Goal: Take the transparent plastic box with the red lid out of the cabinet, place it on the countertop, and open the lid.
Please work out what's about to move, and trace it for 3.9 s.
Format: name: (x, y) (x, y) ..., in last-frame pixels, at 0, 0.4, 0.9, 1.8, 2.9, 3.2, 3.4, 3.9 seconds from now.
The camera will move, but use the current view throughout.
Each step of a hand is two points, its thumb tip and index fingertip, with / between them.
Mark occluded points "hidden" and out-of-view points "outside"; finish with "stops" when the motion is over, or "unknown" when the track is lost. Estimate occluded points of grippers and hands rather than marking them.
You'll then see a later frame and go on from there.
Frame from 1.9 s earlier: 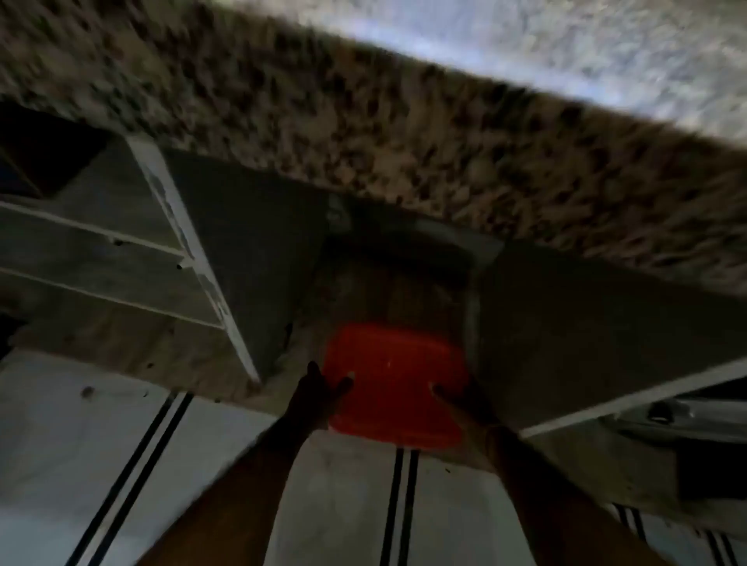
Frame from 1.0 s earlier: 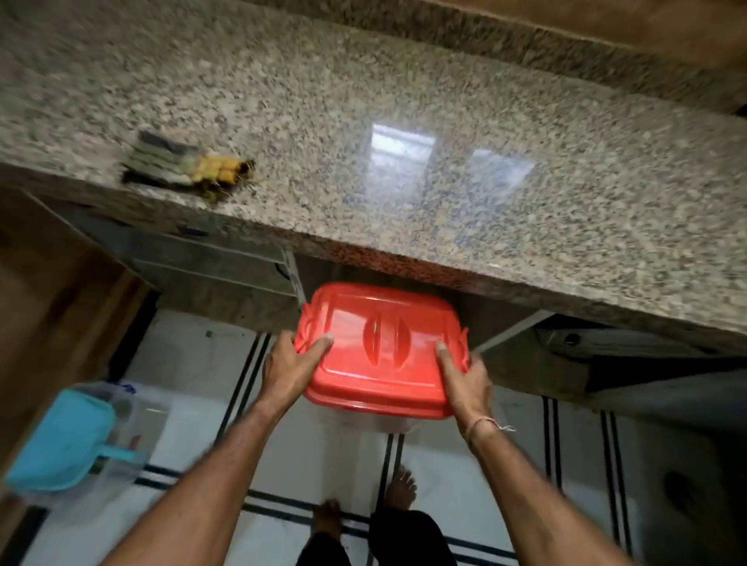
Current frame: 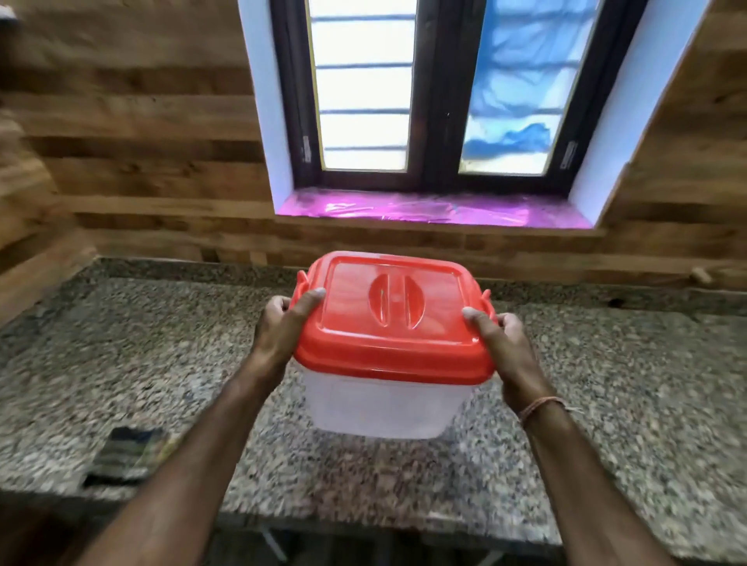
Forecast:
transparent plastic box: (388, 391) (410, 373) (417, 385) (397, 339) stops
red plastic lid: (394, 310) (414, 309) (426, 315) (425, 316) (560, 293) (590, 341) (579, 382) (561, 397)
left hand: (323, 286)/(312, 314) (361, 291)/(345, 307) (361, 283)/(351, 308) (368, 288)/(361, 299) (501, 316)/(469, 293) (506, 330)/(488, 304) (504, 333)/(488, 309) (510, 328)/(491, 307)
right hand: (467, 309)/(476, 318) (470, 301)/(482, 309) (487, 283)/(486, 313) (509, 293)/(509, 311) (615, 309)/(635, 310) (649, 355)/(661, 351) (630, 384)/(642, 377) (610, 407)/(628, 409)

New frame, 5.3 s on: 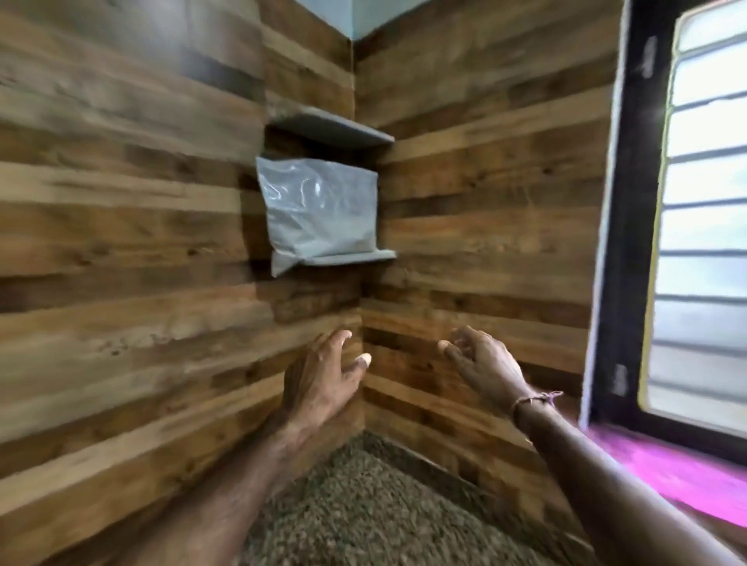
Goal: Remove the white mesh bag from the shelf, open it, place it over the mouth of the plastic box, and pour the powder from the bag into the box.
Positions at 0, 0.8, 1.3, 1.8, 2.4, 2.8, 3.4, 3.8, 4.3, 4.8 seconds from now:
white mesh zip bag: (319, 212) (307, 215) (309, 210) (384, 253) outside outside outside outside outside outside
left hand: (369, 352)/(352, 328) (291, 167)/(272, 151) (300, 151)/(291, 146) (374, 181)/(357, 190) (561, 532)/(519, 538) outside outside outside outside outside
right hand: (440, 343)/(447, 337) (351, 182)/(351, 155) (369, 179)/(359, 178) (462, 202)/(456, 206) (657, 490)/(632, 490) outside outside outside outside outside

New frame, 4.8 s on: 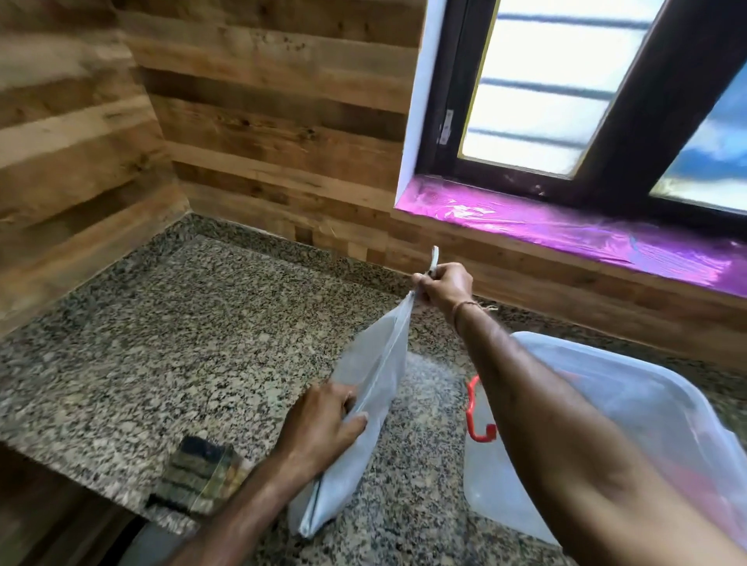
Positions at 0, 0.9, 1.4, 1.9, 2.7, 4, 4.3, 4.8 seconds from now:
white mesh zip bag: (365, 391) (354, 406) (363, 410) (369, 414) (421, 291) (610, 369) (615, 378) (611, 384)
left hand: (365, 409)/(353, 423) (382, 461)/(366, 443) (325, 473)/(333, 504) (337, 490)/(337, 491) (334, 362)/(344, 348) (545, 375)/(508, 325) (544, 374)/(519, 327) (562, 401)/(516, 327)
right hand: (409, 281)/(425, 293) (354, 341)/(392, 334) unknown

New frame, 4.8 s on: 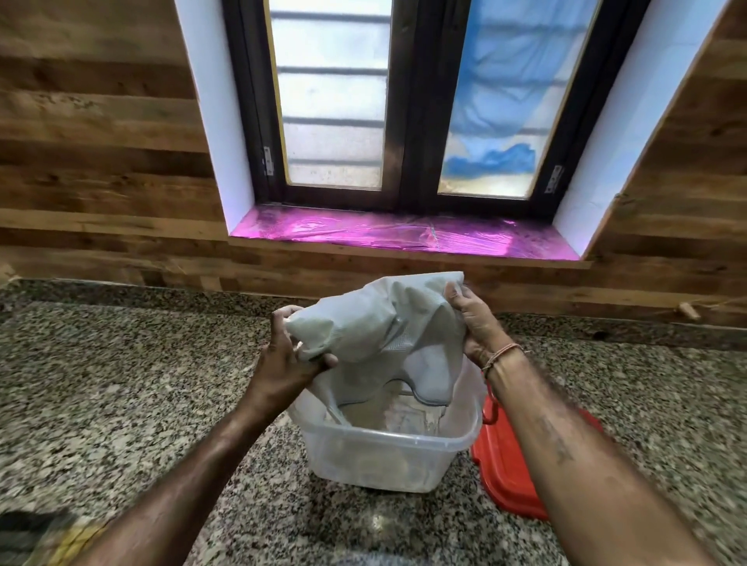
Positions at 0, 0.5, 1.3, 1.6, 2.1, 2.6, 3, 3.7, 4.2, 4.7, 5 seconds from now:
white mesh zip bag: (383, 338) (388, 345) (379, 334) (385, 331) (394, 332) (397, 334) (395, 332) (398, 332) (400, 333) (390, 339) (383, 337)
left hand: (335, 359)/(299, 310) (328, 328)/(324, 322) (293, 330)/(293, 324) (304, 312)/(297, 294) (369, 298)/(354, 300) (364, 295)/(350, 310) (353, 301)/(359, 304) (354, 306)/(360, 310) (360, 310)/(363, 312) (343, 323)/(322, 284) (302, 327)/(298, 323)
right hand: (438, 282)/(432, 289) (448, 290)/(455, 285) (465, 282)/(471, 269) (463, 291)/(475, 269) (457, 282)/(467, 260) (463, 284)/(457, 277) (458, 272)/(458, 271) (463, 270)/(462, 242) (454, 276)/(461, 253) (404, 287)/(409, 287) (411, 277)/(412, 284)

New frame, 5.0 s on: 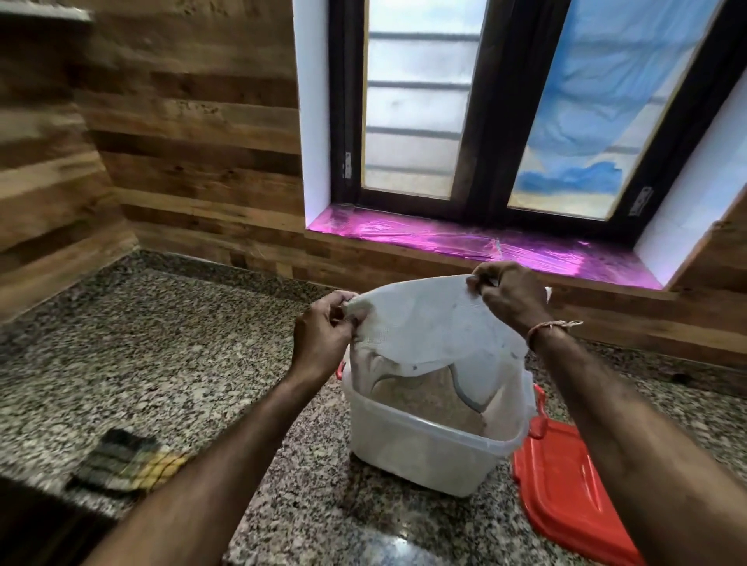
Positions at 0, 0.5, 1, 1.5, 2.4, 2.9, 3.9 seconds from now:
white mesh zip bag: (438, 333) (445, 332) (442, 333) (443, 338) (448, 342) (451, 342) (458, 346)
left hand: (366, 311)/(362, 307) (383, 309)/(338, 273) (378, 286)/(334, 259) (368, 305)/(358, 310) (384, 338)/(376, 343) (383, 346)/(375, 350) (394, 301)/(367, 262)
right hand: (472, 280)/(471, 288) (479, 275)/(481, 287) (481, 275)/(482, 284) (474, 281)/(476, 292) (463, 289)/(466, 284) (374, 291)/(384, 292) (386, 288)/(392, 287)

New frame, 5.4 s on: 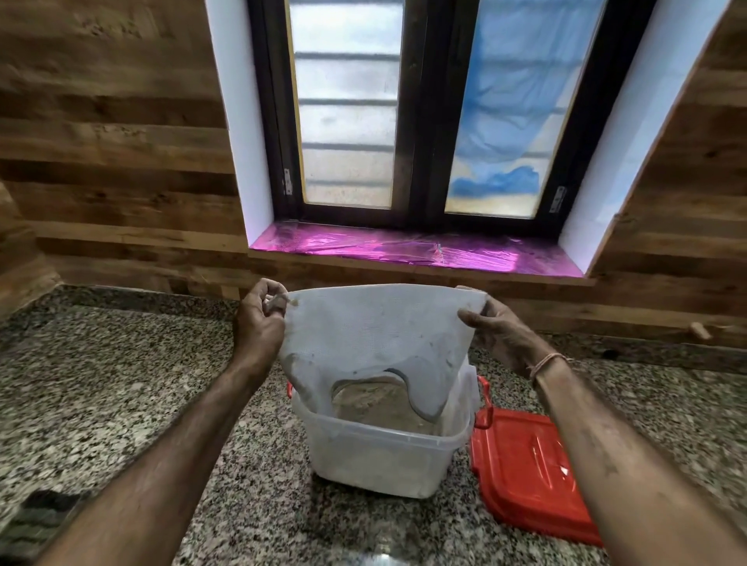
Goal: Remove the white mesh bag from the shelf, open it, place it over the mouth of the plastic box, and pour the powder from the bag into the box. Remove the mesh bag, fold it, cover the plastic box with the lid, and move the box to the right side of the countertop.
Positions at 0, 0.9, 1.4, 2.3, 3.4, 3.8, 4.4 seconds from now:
white mesh zip bag: (379, 338) (381, 322) (377, 321) (377, 303) (317, 296) (208, 364) (210, 415)
left hand: (280, 301)/(289, 301) (307, 324)/(302, 314) (310, 351)/(305, 337) (285, 311)/(280, 302) (230, 296)/(228, 304) (140, 397)/(134, 402) (173, 467)/(103, 449)
right hand: (457, 317)/(455, 298) (454, 331)/(455, 318) (459, 322)/(450, 312) (472, 332)/(461, 316) (410, 279)/(408, 280) (290, 297)/(281, 294) (260, 393)/(263, 374)

